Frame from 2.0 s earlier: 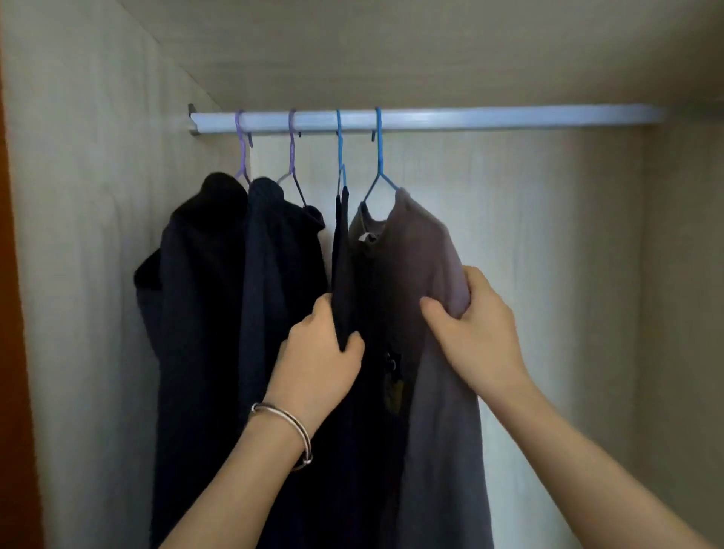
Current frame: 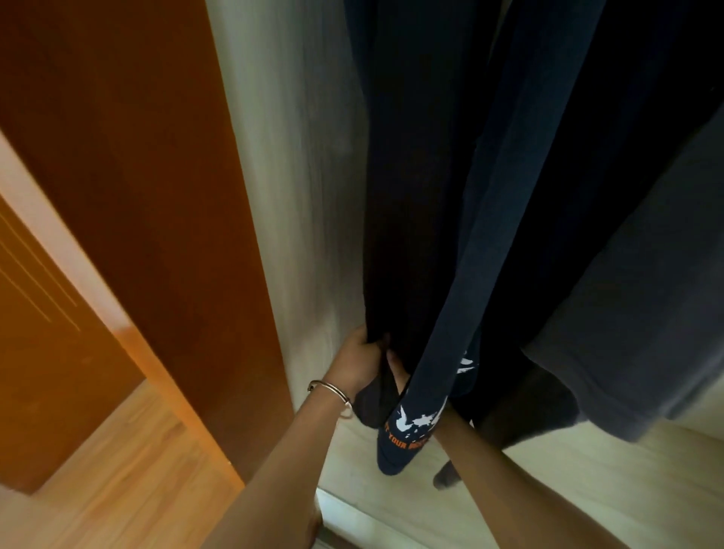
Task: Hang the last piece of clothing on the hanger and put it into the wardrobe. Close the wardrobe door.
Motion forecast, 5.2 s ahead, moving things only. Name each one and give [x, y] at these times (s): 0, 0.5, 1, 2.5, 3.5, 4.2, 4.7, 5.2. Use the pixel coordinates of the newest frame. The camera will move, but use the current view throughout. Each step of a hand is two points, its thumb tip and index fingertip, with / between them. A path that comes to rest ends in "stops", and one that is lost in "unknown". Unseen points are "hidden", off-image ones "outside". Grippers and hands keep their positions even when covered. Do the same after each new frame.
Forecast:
sliding wardrobe door with floral glass panel: hidden hidden outside outside hidden outside [720, 408] [584, 348]
long black garment on purple hanger: [413, 192] [324, 347] [285, 416] [285, 416] [285, 416] [285, 416] hidden hidden

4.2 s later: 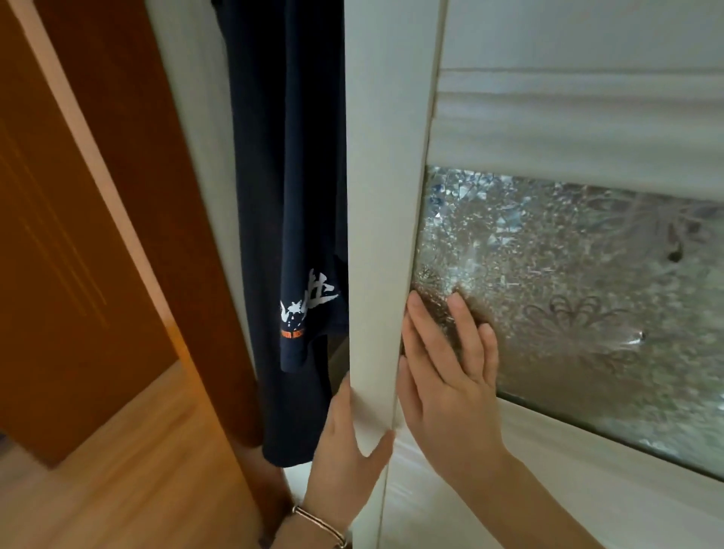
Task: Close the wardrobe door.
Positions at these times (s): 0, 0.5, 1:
sliding wardrobe door with floral glass panel: [543, 289] [383, 256] [331, 234]
left hand: [395, 424]/[357, 362] [273, 370]/[233, 329] [224, 333]/[157, 303]
right hand: [415, 350]/[414, 300] [266, 325]/[261, 278] [205, 307]/[204, 260]

